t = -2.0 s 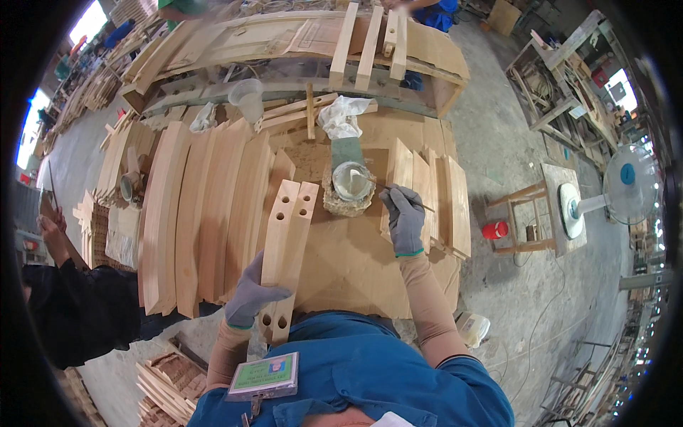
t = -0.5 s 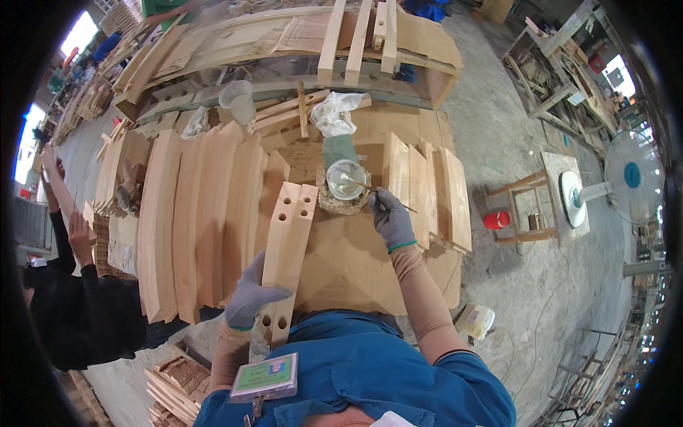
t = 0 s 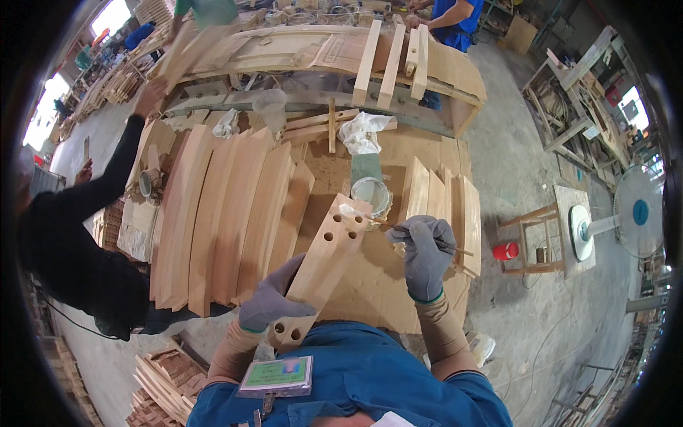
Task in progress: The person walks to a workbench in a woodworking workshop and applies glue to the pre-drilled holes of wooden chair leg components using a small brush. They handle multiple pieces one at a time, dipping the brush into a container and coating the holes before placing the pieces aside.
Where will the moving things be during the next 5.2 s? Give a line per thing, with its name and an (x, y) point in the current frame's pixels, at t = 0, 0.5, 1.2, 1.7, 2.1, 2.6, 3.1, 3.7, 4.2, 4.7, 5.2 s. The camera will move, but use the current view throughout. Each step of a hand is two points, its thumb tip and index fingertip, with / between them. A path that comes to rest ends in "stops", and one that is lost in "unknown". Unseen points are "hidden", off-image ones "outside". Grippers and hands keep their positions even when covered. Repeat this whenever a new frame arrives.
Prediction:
small glue brush: (418, 235) (407, 234) (376, 250) (393, 202) (413, 186) (404, 195) (426, 277) (419, 278) (421, 251) (402, 203) (410, 215)
wooden chair leg piece with drilled holes: (309, 267) (311, 272) (314, 269) (319, 257) (322, 259) (323, 265) (309, 291) (310, 301) (302, 287) (265, 269) (262, 254)
wooden chair leg piece with drilled holes: (326, 275) (329, 280) (329, 279) (332, 281) (336, 281) (337, 288) (328, 300) (329, 309) (323, 300) (287, 285) (285, 270)
left hand: (316, 313)/(315, 257) (315, 320)/(316, 262) (317, 320)/(315, 258) (319, 314)/(318, 259) (322, 319)/(321, 265) (323, 326)/(321, 269) (310, 349)/(316, 283) (311, 357)/(312, 291) (305, 350)/(302, 287) (286, 330)/(274, 282) (282, 314)/(271, 269)
right hand: (417, 224)/(416, 231) (406, 239)/(417, 237) (399, 255)/(409, 254) (355, 225)/(377, 220) (382, 191)/(399, 200) (370, 215)/(397, 217) (421, 270)/(429, 277) (403, 281)/(420, 280) (418, 242)/(428, 243) (392, 201)/(395, 202) (409, 206)/(406, 206)

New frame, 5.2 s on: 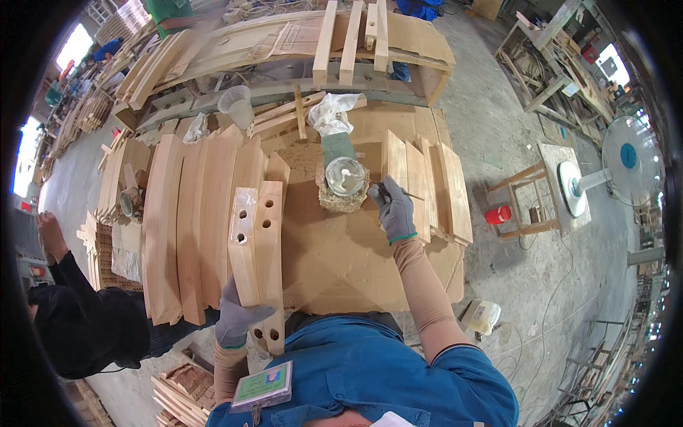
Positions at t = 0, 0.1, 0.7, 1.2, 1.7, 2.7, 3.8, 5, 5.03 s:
small glue brush: (391, 190) (379, 188) (398, 220) (397, 227) (393, 241) (406, 224) (385, 191) (496, 252) (500, 246)
wooden chair leg piece with drilled holes: (243, 252) (244, 250) (264, 282) (267, 293) (269, 294) (275, 291) (294, 301) (374, 304) (381, 299)
wooden chair leg piece with drilled holes: (269, 265) (270, 264) (305, 267) (307, 271) (311, 272) (313, 270) (315, 275) (363, 271) (368, 265)
left hand: (272, 309)/(255, 266) (274, 308)/(257, 264) (293, 329)/(279, 265) (295, 337)/(282, 271) (297, 337)/(281, 271) (302, 332)/(285, 272) (312, 339)/(295, 280) (350, 340)/(347, 273) (355, 337)/(351, 269)
right hand: (388, 181)/(385, 181) (387, 182)/(382, 182) (417, 207)/(409, 220) (395, 232)/(408, 232) (385, 247)/(401, 250) (406, 210)/(413, 217) (348, 223)/(376, 216) (491, 258)/(499, 246) (497, 256)/(504, 240)

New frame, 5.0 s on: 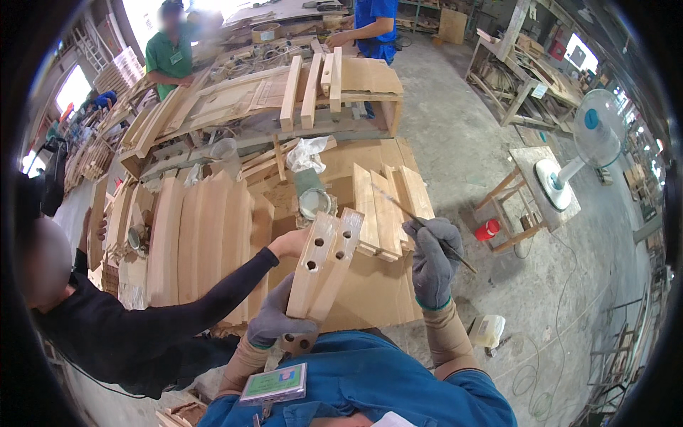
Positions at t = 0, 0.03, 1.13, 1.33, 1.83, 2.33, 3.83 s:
small glue brush: (425, 227) (428, 222) hidden hidden (303, 69) hidden (345, 283)
wooden chair leg piece with drilled holes: (308, 269) (313, 264) (347, 109) (311, 101) (237, 102) (278, 70) (243, 108)
wooden chair leg piece with drilled holes: (331, 275) (334, 271) (380, 134) (343, 86) (308, 75) stops
left hand: (315, 327)/(309, 271) (319, 324)/(312, 268) (383, 200)/(344, 170) (341, 201)/(320, 169) (236, 159)/(233, 145) (282, 84)/(282, 86) (158, 328)/(159, 327)
right hand: (422, 233)/(424, 221) (429, 232)/(429, 215) (396, 153)/(388, 128) (345, 92)/(346, 80) (294, 74)/(303, 61) (340, 109)/(343, 87) (325, 269)/(318, 261)

